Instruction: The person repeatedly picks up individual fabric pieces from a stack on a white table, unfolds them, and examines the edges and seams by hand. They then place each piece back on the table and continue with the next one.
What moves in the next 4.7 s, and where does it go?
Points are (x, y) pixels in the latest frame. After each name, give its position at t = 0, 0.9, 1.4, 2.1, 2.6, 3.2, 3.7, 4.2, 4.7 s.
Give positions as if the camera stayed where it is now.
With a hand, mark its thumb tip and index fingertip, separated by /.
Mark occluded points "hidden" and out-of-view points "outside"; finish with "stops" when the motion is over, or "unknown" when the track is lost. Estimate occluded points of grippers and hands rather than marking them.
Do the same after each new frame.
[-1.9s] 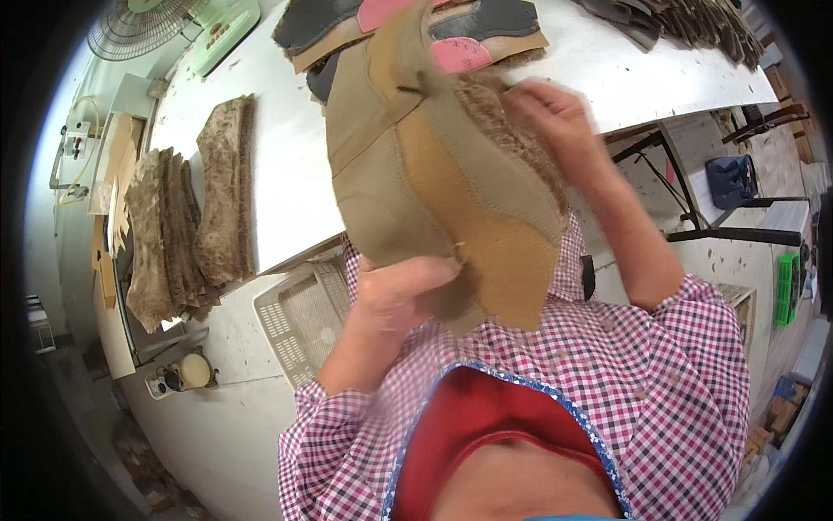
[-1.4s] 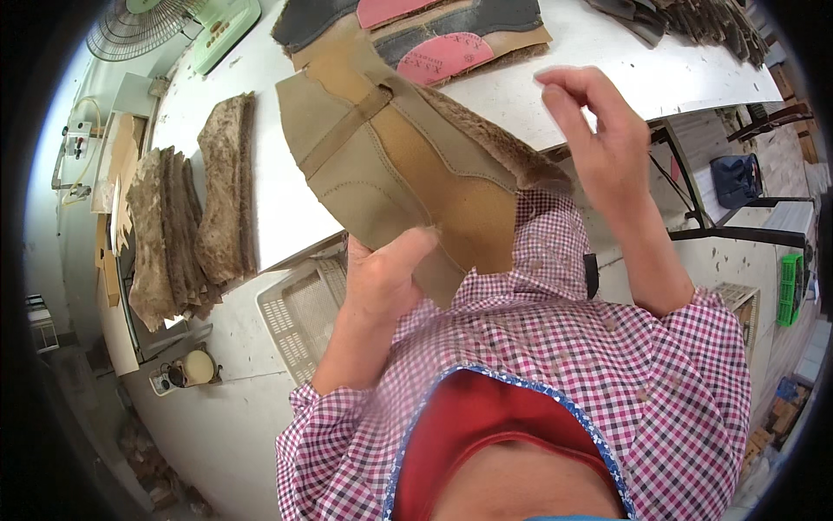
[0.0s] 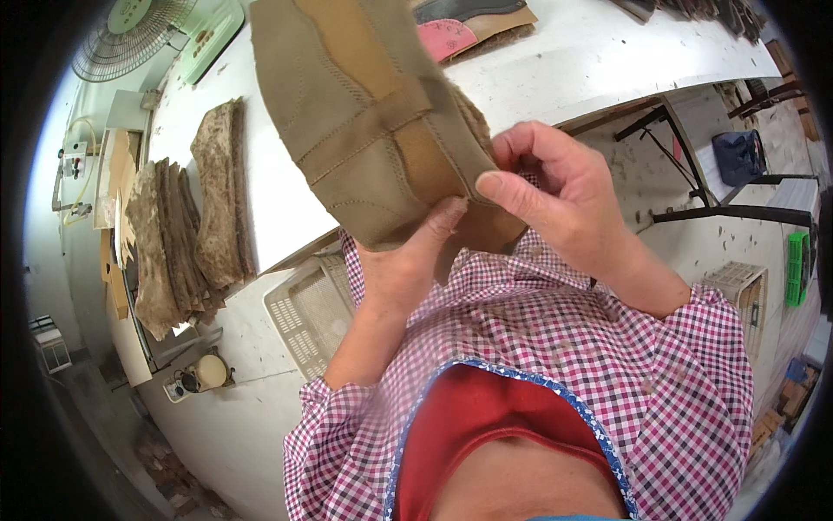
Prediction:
tan and olive leather shoe upper: (377, 128) (435, 89) (456, 91) hidden hidden hidden hidden hidden hidden
brown fur lining piece: (474, 120) (509, 34) outside (441, 133) (470, 113) (466, 126) (479, 133) (489, 134) (499, 122)
left hand: (456, 201)/(434, 170) (506, 226)/(484, 191) (514, 233)/(497, 202) (384, 197)/(376, 180) (412, 201)/(410, 181) (408, 218)/(406, 198) (339, 199)/(338, 175) (420, 133)/(433, 115) (447, 190)/(448, 122)
right hand: (490, 187)/(494, 178) (511, 126)/(505, 108) (565, 50)/(559, 29) (503, 84)/(520, 85) (440, 164)/(391, 129) (452, 167)/(388, 156) (432, 194)/(389, 163) (570, 133)/(543, 102) (579, 75)/(579, 85)

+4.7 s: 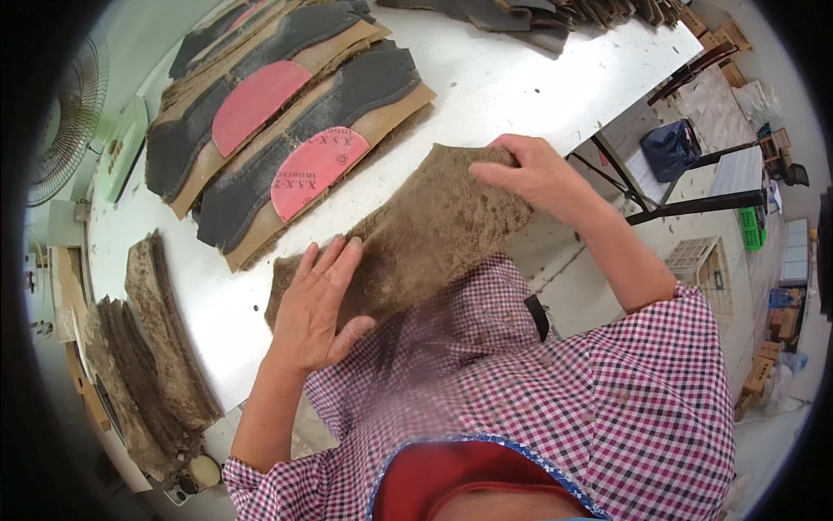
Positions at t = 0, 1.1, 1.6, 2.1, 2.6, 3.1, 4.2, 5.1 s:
brown fur lining piece: (410, 237) (355, 259) (400, 244) (405, 225) (168, 317) (171, 327) stops
tan and olive leather shoe upper: (254, 98) (254, 98) (254, 98) (254, 98) (254, 98) (253, 105) (340, 147) (327, 289)
ribbed brown fur lining piece: hidden hidden hidden hidden hidden hidden (325, 252) (407, 240)
left hand: (375, 316)/(361, 248) (469, 212)/(453, 164) (392, 258)/(357, 209) (388, 234)/(363, 209) (143, 326)/(145, 332) (185, 152)/(175, 150) (243, 227)/(312, 155) (294, 319)/(320, 287)
right hand: (484, 160)/(487, 163) (469, 149)/(472, 138) (424, 218)/(418, 156) (458, 141)/(457, 116) (471, 131)/(463, 116) (271, 76)/(278, 91) (395, 245)/(371, 221) (431, 208)/(416, 205)

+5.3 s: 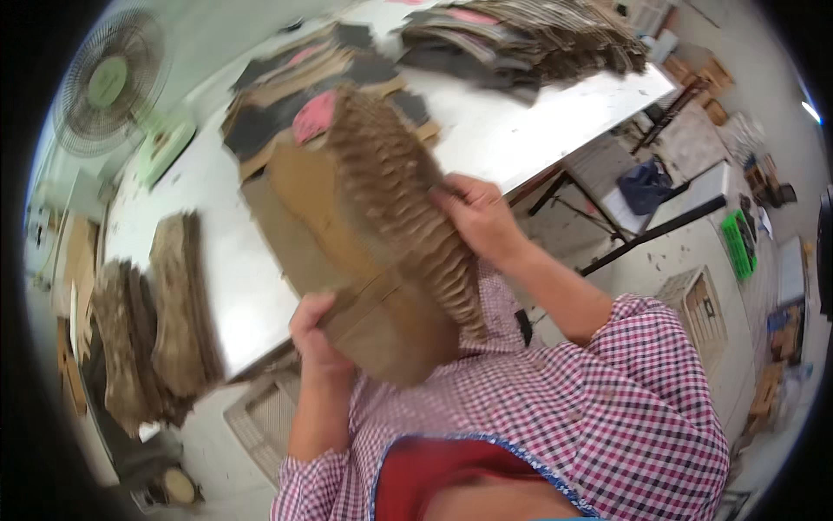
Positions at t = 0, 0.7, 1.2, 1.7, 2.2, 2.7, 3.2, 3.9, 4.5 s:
tan and olive leather shoe upper: (351, 267) (325, 265) (331, 266) (348, 284) (348, 275) (348, 272) (335, 299) (328, 308) (331, 293)
ribbed brown fur lining piece: (406, 208) (348, 181) (372, 186) (378, 197) (375, 180) (376, 185) (373, 223) (411, 226) (353, 218)
left hand: (315, 298)/(342, 270) (322, 286)/(354, 265) (328, 296)/(357, 272) (333, 289)/(365, 261) (380, 295)/(373, 264) (356, 295)/(345, 255) (275, 268)/(296, 237) (290, 297)/(314, 261) (273, 284)/(295, 243)
right hand: (435, 196)/(426, 195) (413, 238)/(408, 219) (412, 257)/(409, 243) (413, 235)/(410, 241) (415, 225)/(411, 229) (423, 234)/(419, 234) (426, 278)/(423, 272) (394, 195)/(383, 196) (397, 263)/(398, 235)

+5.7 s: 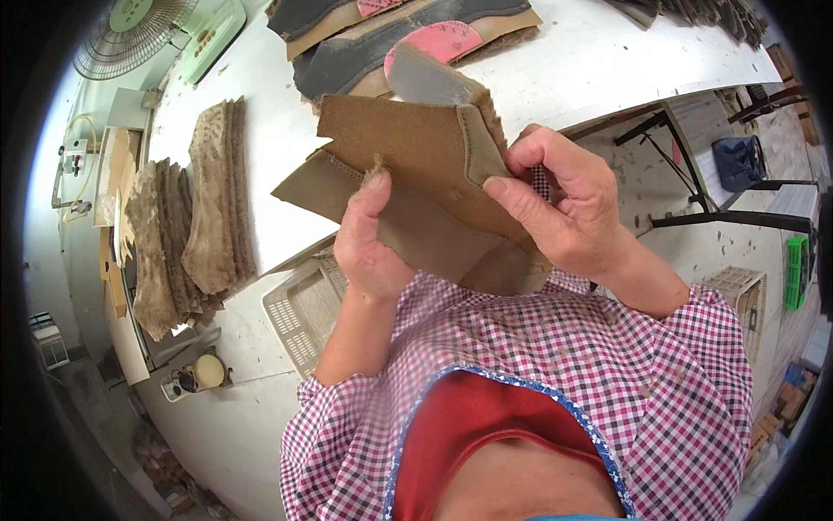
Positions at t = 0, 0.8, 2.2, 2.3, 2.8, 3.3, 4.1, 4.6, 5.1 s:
tan and olive leather shoe upper: (423, 195) (443, 203) (422, 159) (440, 147) (378, 143) (376, 127) (384, 133) (405, 127) (423, 113)
ribbed brown fur lining piece: (456, 94) (452, 119) (527, 120) (527, 114) (481, 110) (467, 100) (487, 105) (501, 101) (509, 70)
left hand: (357, 186)/(400, 138) (407, 192)/(445, 149) (430, 261)/(432, 190) (459, 252)/(462, 181) (417, 215)/(412, 158) (419, 219)/(417, 158) (465, 190)/(440, 146) (487, 200)/(466, 166) (512, 218)/(494, 186)
right hand: (496, 189)/(510, 177) (502, 169)/(513, 165) (538, 75)/(518, 78) (502, 102)/(484, 106) (539, 133)/(545, 107) (511, 190)/(515, 170) (508, 182)/(517, 166) (513, 163)/(526, 154) (527, 137)/(537, 135)

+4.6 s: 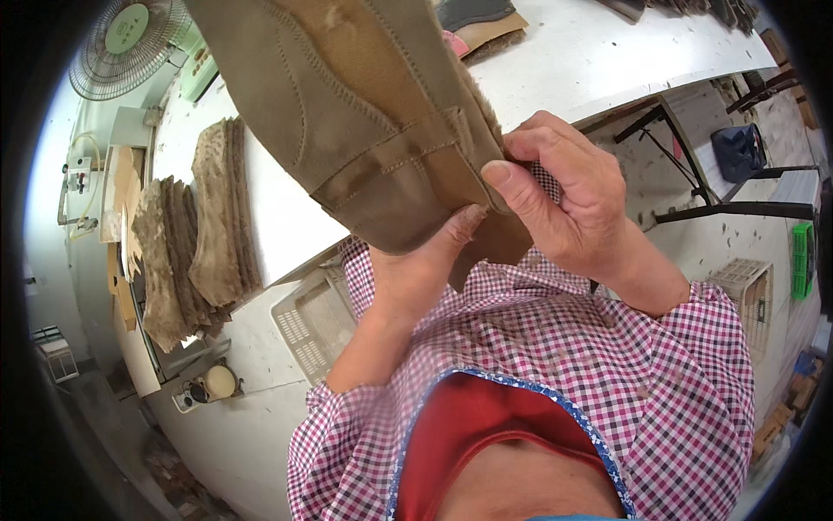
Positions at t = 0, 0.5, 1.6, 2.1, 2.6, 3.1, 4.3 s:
tan and olive leather shoe upper: (391, 143) (406, 129) (408, 67) (426, 182) hidden hidden hidden
ribbed brown fur lining piece: (483, 111) (491, 77) outside (409, 138) (407, 157) (423, 156) (458, 126)
left hand: (475, 210)/(454, 177) (502, 226)/(484, 195) (334, 157)/(316, 137) (430, 200)/(417, 169) (410, 225)/(397, 196) (403, 244)/(397, 226) (409, 190)/(415, 146)
right hand: (496, 173)/(508, 163) (506, 147)/(515, 145) outside (427, 186)/(381, 139) (429, 194)/(377, 168) (445, 199)/(386, 180) (562, 48)/(536, 68)

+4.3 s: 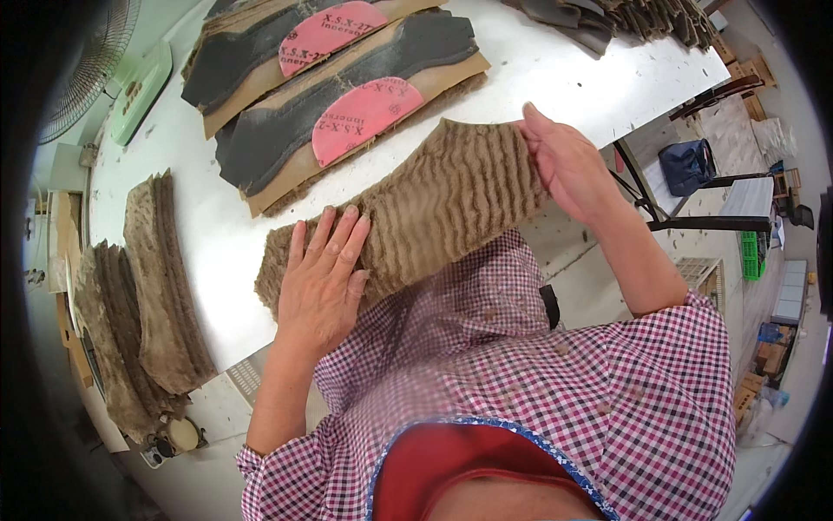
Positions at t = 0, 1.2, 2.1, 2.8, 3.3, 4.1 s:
ribbed brown fur lining piece: (416, 215) (346, 246) (167, 272) (158, 289) stops
tan and olive leather shoe upper: (315, 39) (315, 39) (315, 39) (315, 39) (315, 39) (333, 231)
dark brown fur lining piece: hidden hidden hidden (392, 100) (453, 177) (424, 178)
left hand: (362, 268)/(364, 218) (405, 201)/(372, 157) (144, 268)/(141, 278) (399, 187)/(391, 178) (362, 141)/(366, 117) (299, 259)/(337, 226)
right hand: (525, 108)/(493, 128) (434, 205)/(416, 151) (492, 147)/(488, 119) (380, 109)/(384, 123) (511, 192)/(475, 161) (465, 194)/(444, 181)

